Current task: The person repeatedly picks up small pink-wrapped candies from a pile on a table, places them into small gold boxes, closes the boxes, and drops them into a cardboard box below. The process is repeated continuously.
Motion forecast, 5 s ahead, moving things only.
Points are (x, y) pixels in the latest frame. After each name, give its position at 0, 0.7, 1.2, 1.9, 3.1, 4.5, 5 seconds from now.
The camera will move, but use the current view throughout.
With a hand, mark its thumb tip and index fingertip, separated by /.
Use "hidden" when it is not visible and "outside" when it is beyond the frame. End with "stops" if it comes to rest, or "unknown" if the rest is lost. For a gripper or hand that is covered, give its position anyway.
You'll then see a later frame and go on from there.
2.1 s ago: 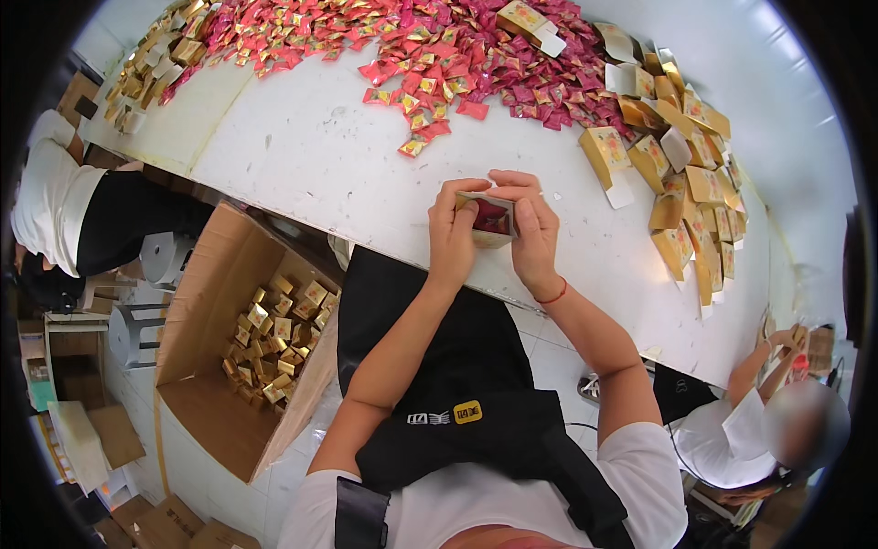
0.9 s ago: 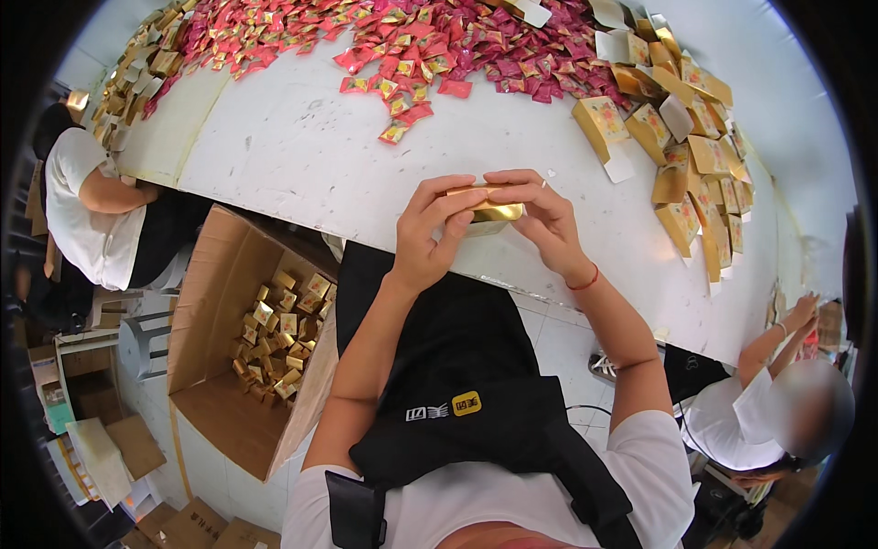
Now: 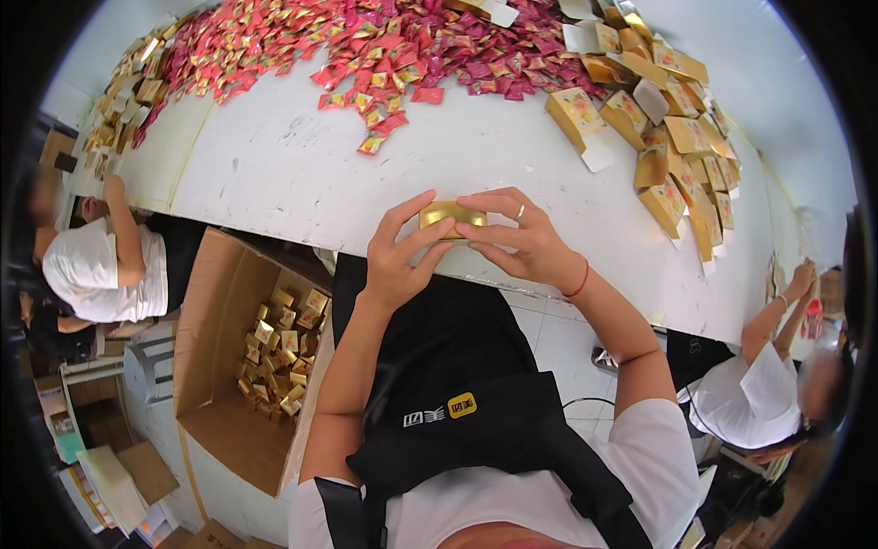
gold candy box: (576, 119) (407, 224) (337, 207) (333, 203) (437, 164) (435, 196) (441, 200)
handful of pink candies: hidden hidden hidden (510, 101) (477, 100) (432, 196) hidden
left hand: (445, 239)/(448, 219) (398, 256)/(374, 195) (362, 229)/(313, 186) (360, 221)/(310, 182) (453, 174)/(411, 131) (414, 177)/(423, 168) (419, 188)/(432, 166)
right hand: (479, 247)/(458, 228) (455, 232)/(452, 226) (367, 144)/(364, 111) (484, 115)/(485, 85) (497, 69)/(477, 70) (442, 186)/(427, 179) (451, 190)/(437, 175)

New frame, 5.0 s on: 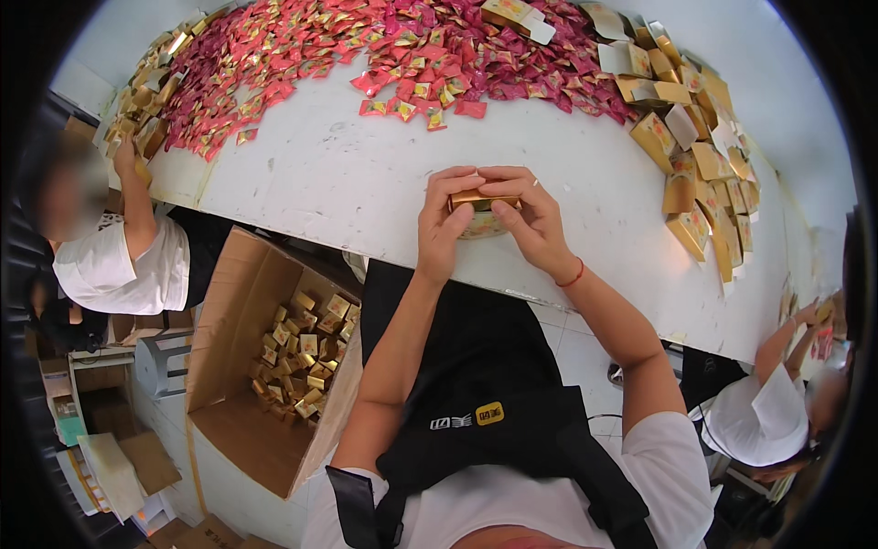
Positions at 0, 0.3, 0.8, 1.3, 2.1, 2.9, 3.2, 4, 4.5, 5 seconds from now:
gold candy box: (483, 214) (492, 220) (506, 199) (339, 281) hidden hidden hidden hidden hidden hidden
gold candy box: (689, 233) (689, 233) (689, 233) (693, 234) (404, 185) (390, 194) (408, 192) (453, 187) (473, 187) (458, 186)
handful of pink candies: hidden hidden hidden hidden hidden (508, 114) (516, 116) (538, 134) (486, 154) (465, 165)
left hand: (466, 202)/(479, 181) (480, 207)/(487, 189) (497, 224)/(515, 206) (308, 278)/(304, 263) (436, 199)/(379, 175) (427, 207)/(370, 182) unknown
right hand: (497, 206)/(484, 191) (503, 211)/(492, 197) (519, 227)/(523, 203) (692, 232)/(719, 231) (437, 129)/(441, 100) (503, 136)/(491, 105) (492, 130)/(525, 83) (534, 109)/(528, 114) (501, 102)/(483, 101) (493, 164)/(476, 137)

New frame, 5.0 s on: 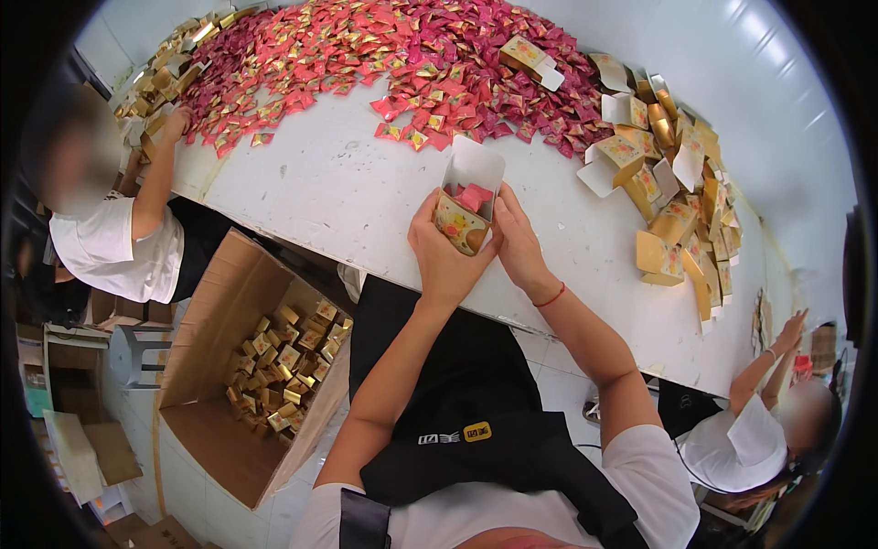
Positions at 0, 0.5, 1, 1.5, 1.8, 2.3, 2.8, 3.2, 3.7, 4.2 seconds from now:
gold candy box: (464, 215) (468, 223) (478, 236) (481, 241) (482, 255) (481, 257) (488, 266) (485, 257) hidden hidden
gold candy box: (660, 258) (660, 258) (660, 258) (660, 258) (660, 258) (660, 258) (660, 258) (660, 258) (631, 254) (429, 215)
handful of pink candies: (471, 198) (459, 222) (477, 237) hidden hidden hidden hidden hidden hidden hidden
left hand: (496, 238)/(435, 197) (468, 210)/(446, 189) (456, 215)/(470, 203) (476, 236)/(480, 218) (478, 242)/(480, 222) (481, 258)/(477, 216) (476, 252)/(487, 243) (494, 280)/(490, 260) (316, 301)/(286, 280) (442, 240)/(403, 194)
right hand: (498, 198)/(483, 172) (505, 220)/(485, 196) (493, 219)/(479, 204) (491, 227)/(479, 223) (497, 240)/(484, 227) (502, 237)/(493, 231) (501, 259)/(496, 245) (499, 287)/(497, 268) (639, 265)/(643, 246) (464, 155)/(471, 121)

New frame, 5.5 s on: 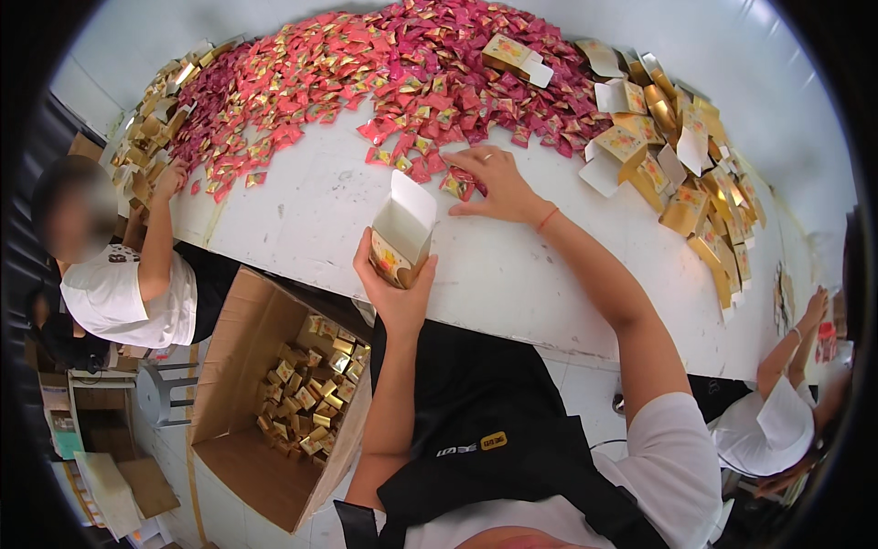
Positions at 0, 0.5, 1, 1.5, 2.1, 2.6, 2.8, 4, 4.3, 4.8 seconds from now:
gold candy box: (399, 244) (443, 243) (444, 244) (426, 246) (452, 251) (479, 265) (461, 281) (472, 267) (324, 345) hidden
gold candy box: (615, 154) (615, 154) (615, 154) (615, 154) (615, 154) (615, 154) (615, 154) (615, 154) (620, 154) (474, 279)
handful of pink candies: (464, 181) (505, 179) (466, 213) (432, 241) (453, 244) hidden hidden hidden hidden hidden
left hand: (435, 259)/(368, 231) (468, 256)/(420, 214) (471, 255)/(420, 219) (464, 253)/(396, 234) (485, 260)/(417, 230) (459, 265)/(471, 242) (444, 261)/(456, 255) (481, 292)/(468, 281) (304, 350)/(260, 348) (488, 307)/(474, 238)
right hand: (455, 207)/(451, 162) (509, 134)/(499, 145) (476, 155)/(474, 145) (525, 170)/(522, 160) (478, 234)/(459, 213) (498, 240)/(477, 243) (494, 266)/(458, 260) (498, 290)/(484, 276) (618, 173)/(639, 156) (507, 251)/(491, 238)

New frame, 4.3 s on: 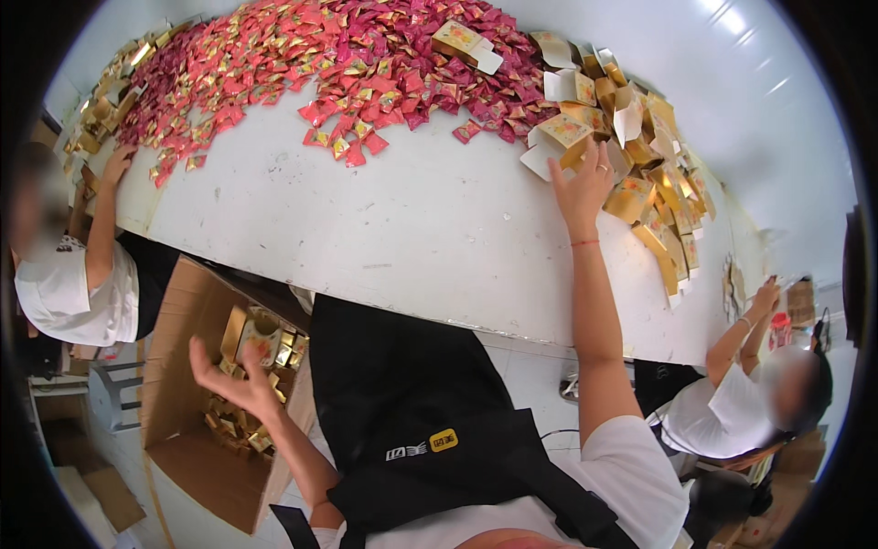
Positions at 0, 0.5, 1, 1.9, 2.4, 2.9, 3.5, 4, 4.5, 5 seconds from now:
gold candy box: (561, 140) (406, 263) (374, 246) (368, 238) (356, 240) (398, 214) (387, 222) (390, 249) (376, 256) (365, 302)
handful of pink candies: hidden hidden hidden (362, 144) (424, 150) (471, 163) (395, 213) (394, 257) (377, 261) (359, 302)
left hand: (239, 342)/(195, 342) (421, 291)/(405, 220) (399, 266)/(357, 212) (394, 264)/(346, 212) (390, 259)/(334, 209) (415, 229)/(376, 183) (416, 230)/(358, 203) (414, 249)/(355, 244) (405, 244)/(340, 240) (406, 270)/(316, 294)
right hand: (558, 158)/(582, 142) (439, 234)/(423, 221) (402, 116)/(434, 95) (350, 156)/(367, 132) (421, 161)/(425, 154) (474, 151)/(463, 130) (465, 157)/(453, 150) (432, 239)/(442, 206) (446, 280)/(440, 266) (418, 348)/(407, 328)

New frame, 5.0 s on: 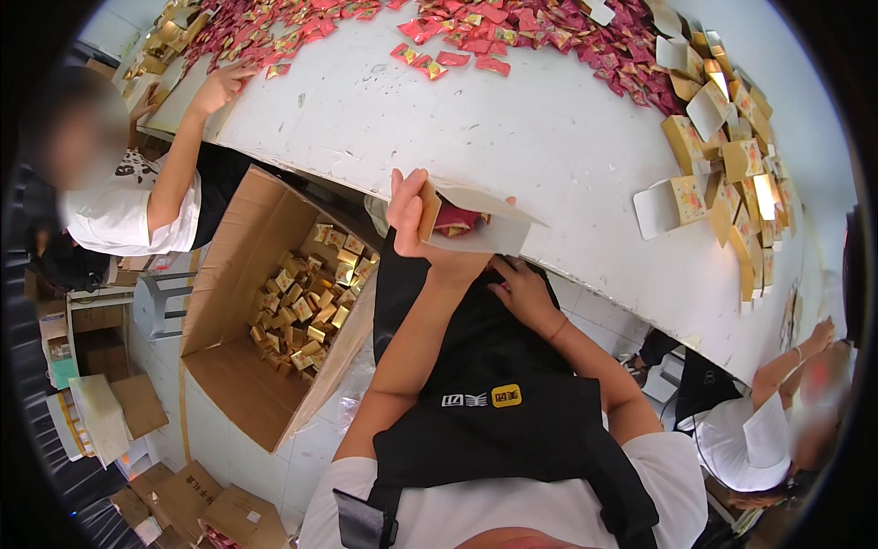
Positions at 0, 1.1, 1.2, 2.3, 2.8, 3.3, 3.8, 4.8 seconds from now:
gold candy box: (466, 220) (485, 234) (487, 233) (492, 157) (503, 171) (505, 182) (507, 185) (527, 188)
handful of pink candies: (458, 218) (478, 234) (479, 234) (495, 164) (504, 179) hidden hidden hidden
left hand: (511, 197)/(416, 198) (530, 217)/(441, 211) (530, 217)/(439, 210) (484, 162)/(442, 132) (478, 170)/(481, 139) (474, 162)/(485, 171) (496, 175)/(497, 161) (508, 195)/(511, 183)
right hand: (494, 287)/(488, 263) (568, 276)/(566, 254) (566, 266)/(572, 234) (529, 143)/(501, 119) (524, 159)/(502, 136) (520, 187)/(505, 169) (520, 178)/(511, 167) (535, 205)/(526, 188)

